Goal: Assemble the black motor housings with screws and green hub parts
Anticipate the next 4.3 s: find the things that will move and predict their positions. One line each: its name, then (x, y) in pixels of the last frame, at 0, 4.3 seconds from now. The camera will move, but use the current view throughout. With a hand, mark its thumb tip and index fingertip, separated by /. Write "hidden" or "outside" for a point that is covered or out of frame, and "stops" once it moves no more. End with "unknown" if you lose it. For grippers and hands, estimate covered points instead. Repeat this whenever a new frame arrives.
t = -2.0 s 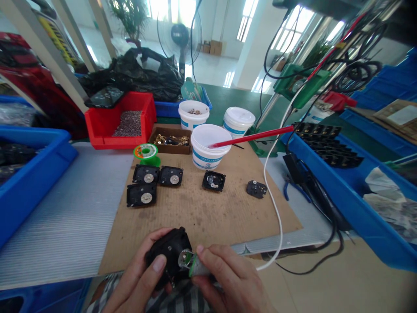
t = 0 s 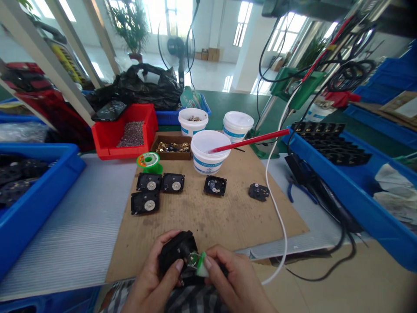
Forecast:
black motor housing: (177, 250) outside
left hand: (183, 252)/(177, 235) outside/(33, 280)
right hand: (206, 259)/(203, 273) outside

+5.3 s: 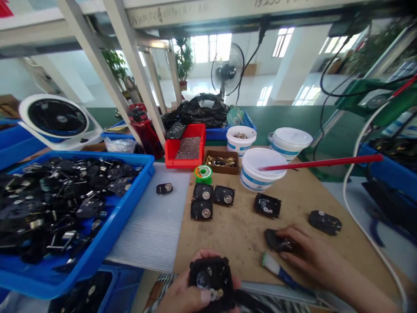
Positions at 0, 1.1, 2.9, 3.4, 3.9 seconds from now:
black motor housing: (211, 283) (224, 298) (245, 289) (239, 289) (223, 273)
green-tipped test probe with white cable: (275, 268) (275, 268) (275, 268) (275, 268) (274, 282)
black cover plate with metal disc: (278, 241) (229, 304) (244, 290) (241, 293) (228, 275)
left hand: (214, 290)/(221, 264) (213, 267)/(235, 274) unknown
right hand: (285, 248)/(276, 240) (231, 310)/(234, 306) (243, 293)/(239, 277) (256, 294)/(241, 271) (269, 291)/(259, 263)

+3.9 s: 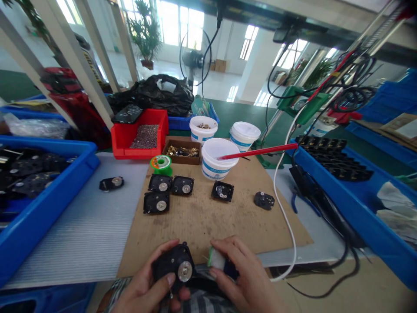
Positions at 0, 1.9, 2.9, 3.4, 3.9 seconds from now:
black motor housing: (173, 266) (186, 269) (176, 264) stops
green-tipped test probe with white cable: (219, 261) (216, 259) (208, 277) (210, 280) (217, 275)
black cover plate with metal disc: (177, 267) (192, 272) (183, 267) (183, 265) (182, 264)
left hand: (178, 265)/(174, 243) (191, 270)/(186, 249) (180, 271)/(177, 246) unknown
right hand: (215, 270)/(208, 247) (206, 277)/(204, 249) (210, 286)/(200, 262) (213, 291)/(204, 266) (214, 281)/(206, 264)

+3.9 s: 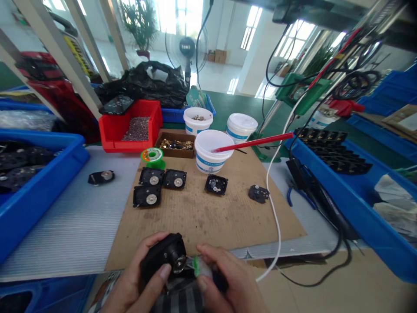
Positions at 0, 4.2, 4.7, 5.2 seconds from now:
green-tipped test probe with white cable: (203, 269) (192, 262) (193, 258) (194, 258)
right hand: (200, 275)/(194, 258) (197, 257)/(193, 266) (196, 252)/(193, 265) (197, 252)/(194, 264)

